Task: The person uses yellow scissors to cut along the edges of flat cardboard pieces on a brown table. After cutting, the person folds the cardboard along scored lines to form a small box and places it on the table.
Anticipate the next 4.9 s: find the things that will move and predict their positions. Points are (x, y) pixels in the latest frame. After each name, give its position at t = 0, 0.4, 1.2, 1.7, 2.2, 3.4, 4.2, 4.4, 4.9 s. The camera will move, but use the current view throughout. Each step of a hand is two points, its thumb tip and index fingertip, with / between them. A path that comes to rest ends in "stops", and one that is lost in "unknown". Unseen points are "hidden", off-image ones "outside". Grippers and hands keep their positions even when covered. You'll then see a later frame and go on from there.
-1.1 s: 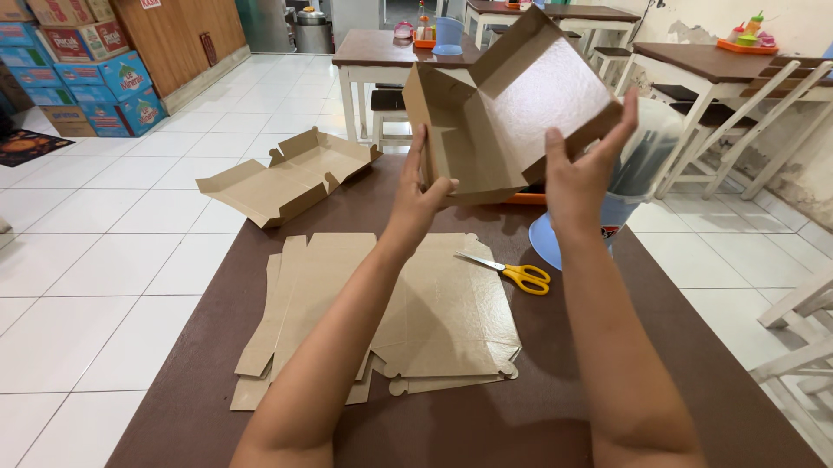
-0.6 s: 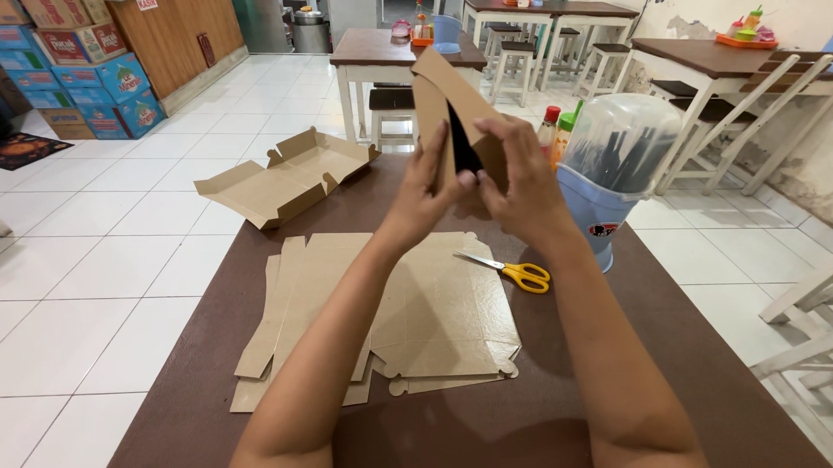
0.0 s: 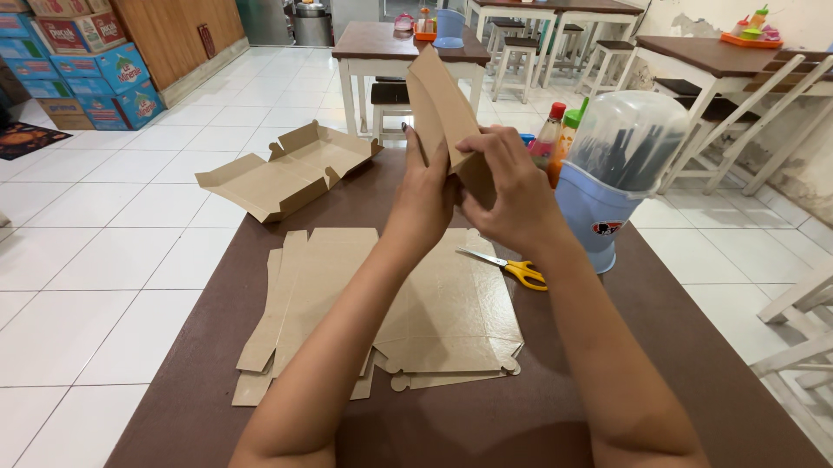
folded brown cardboard box: (446, 120) (473, 114) (441, 165) (382, 171) (405, 154) (409, 161) (409, 161) hidden hidden
creased cardboard box blank with raised flaps: (290, 173) (290, 173) (290, 173) (290, 173) (290, 173) (277, 166) (311, 185) (352, 193) (371, 179)
left hand: (453, 182)/(442, 128) (457, 195)/(424, 106) (307, 155)/(306, 148) (252, 193)/(246, 204) (229, 196)/(231, 204) (236, 191)/(233, 207) (199, 149)/(207, 161) (265, 123)/(272, 136) (356, 112)/(377, 148)
right hand: (463, 193)/(467, 146) (472, 168)/(511, 117) (460, 187)/(493, 118) (395, 211)/(390, 170) (395, 180)/(387, 152) (296, 207)/(275, 179) (348, 179)/(346, 182) (385, 161)/(380, 132) (476, 135)/(464, 126)

